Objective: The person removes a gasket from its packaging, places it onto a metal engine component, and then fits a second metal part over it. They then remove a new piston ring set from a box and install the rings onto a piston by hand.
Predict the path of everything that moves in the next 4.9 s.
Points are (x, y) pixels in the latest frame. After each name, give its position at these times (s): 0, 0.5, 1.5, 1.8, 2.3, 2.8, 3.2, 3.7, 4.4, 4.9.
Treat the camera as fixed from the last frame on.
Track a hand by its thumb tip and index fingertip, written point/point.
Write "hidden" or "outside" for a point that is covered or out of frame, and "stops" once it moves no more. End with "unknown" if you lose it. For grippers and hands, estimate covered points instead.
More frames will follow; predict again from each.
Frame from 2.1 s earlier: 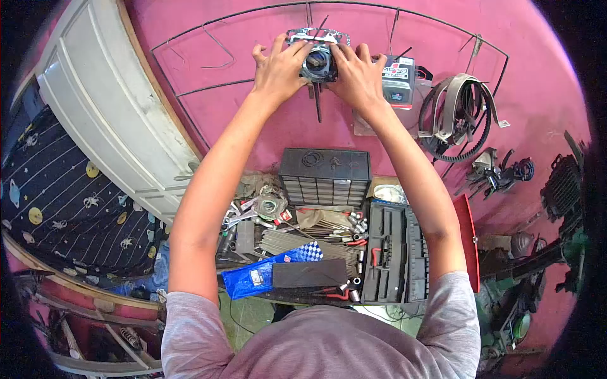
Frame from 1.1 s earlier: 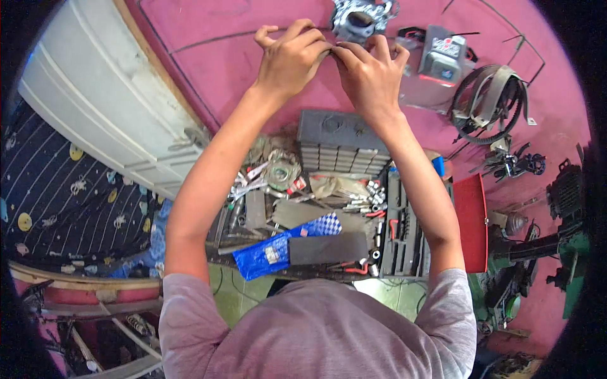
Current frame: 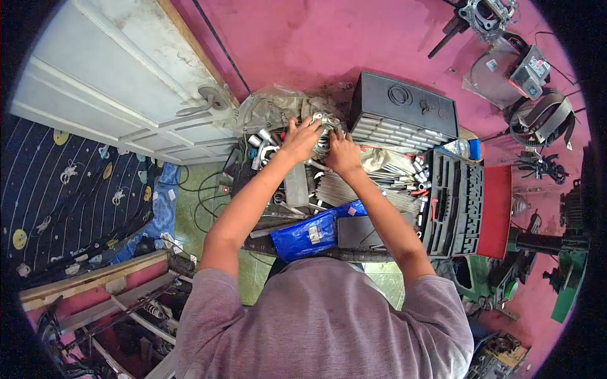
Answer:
grey metal gasket with two pointed ears: (322, 131) (324, 133) (334, 123) (373, 102) (477, 60) hidden hidden hidden outside (485, 4)
left hand: (312, 154)/(322, 128) (312, 154)/(320, 128) (319, 147)/(327, 113) (351, 129)/(370, 88) (458, 80)/(491, 46) unknown
right hand: (327, 159)/(332, 135) (330, 157)/(333, 137) (342, 151)/(347, 114) (383, 136)/(394, 94) (483, 96)/(515, 65) unknown

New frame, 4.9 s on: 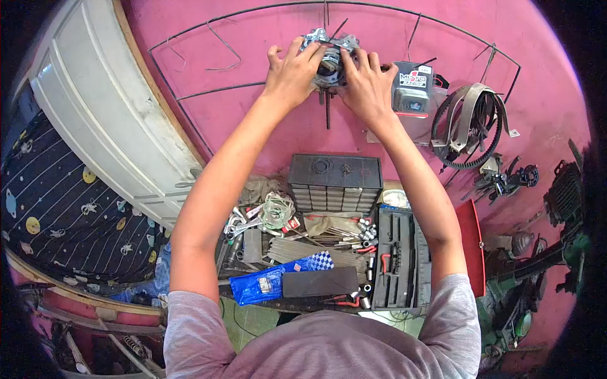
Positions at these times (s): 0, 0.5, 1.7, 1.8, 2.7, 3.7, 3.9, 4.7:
green paper gasket: (277, 210) (277, 210) (277, 210) (277, 210) (275, 205) (267, 205) (265, 202) (301, 152)
left hand: (310, 81)/(323, 48) (286, 112)/(289, 105) (265, 228)/(270, 209) (264, 227)/(270, 210) (266, 204)/(271, 201) (260, 201)/(260, 195) (257, 198)/(257, 193) (291, 131)/(293, 124)
right hand: (344, 85)/(344, 49) (306, 113)/(304, 109) (281, 231)/(280, 213) (283, 229)/(281, 211) (282, 208)/(283, 207) (274, 202)/(273, 197) (273, 199)/(271, 193) (318, 132)/(310, 123)

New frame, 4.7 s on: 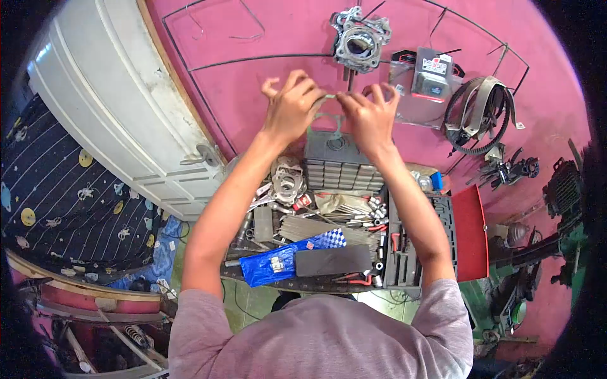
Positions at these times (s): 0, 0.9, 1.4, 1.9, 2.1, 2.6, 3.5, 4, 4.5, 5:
green paper gasket: (328, 125) (373, 29) (361, 42) (358, 45) (358, 46) (363, 51) stops
left hand: (320, 103)/(323, 96) outside (355, 13)/(356, 4) (350, 20)/(352, 10) (350, 19)/(353, 13) (337, 30)/(340, 23) (280, 176)/(283, 172) (279, 195)/(286, 177) (279, 203)/(285, 180) (279, 207)/(282, 185)
right hand: (347, 106)/(340, 96) (392, 3)/outside (382, 17)/(379, 13) (378, 23)/(375, 19) (381, 25)/(376, 20) (356, 33)/(354, 23) (293, 175)/(291, 173) (294, 194)/(291, 178) (291, 204)/(290, 186) (290, 208)/(291, 187)

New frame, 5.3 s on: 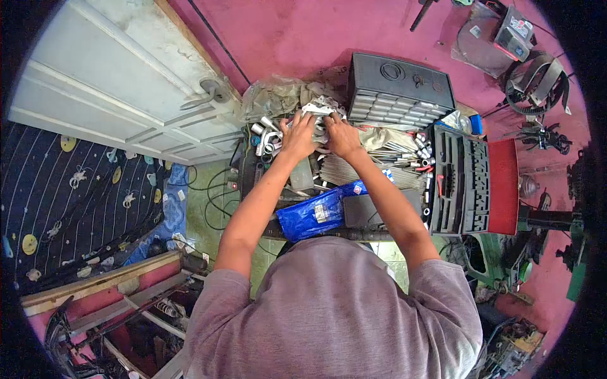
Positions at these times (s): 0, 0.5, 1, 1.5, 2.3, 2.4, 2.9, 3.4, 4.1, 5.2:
wide silver metal gasket: (320, 124) (324, 131) (330, 125) (371, 97) hidden hidden hidden outside outside outside
left hand: (317, 145)/(315, 118) (318, 151)/(317, 120) (320, 145)/(322, 115) (356, 125)/(362, 86) unknown
right hand: (325, 145)/(327, 120) (339, 146)/(333, 121) (349, 141)/(339, 113) (384, 123)/(380, 84) unknown

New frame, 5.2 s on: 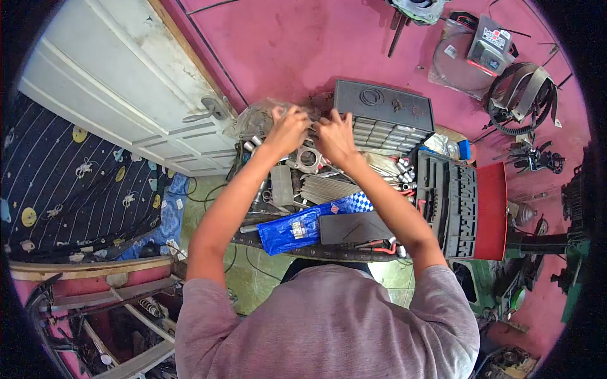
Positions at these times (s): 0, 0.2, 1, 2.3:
bright silver gasket with narrow slot: (306, 156) (306, 156) (306, 156) (360, 66)
left hand: (303, 132)/(306, 125) (297, 161)/(303, 144) (294, 169)/(302, 151) (341, 90)/(350, 53)
right hand: (316, 137)/(318, 130) (310, 167)/(314, 147) (310, 175)/(313, 153) (368, 97)/(378, 56)

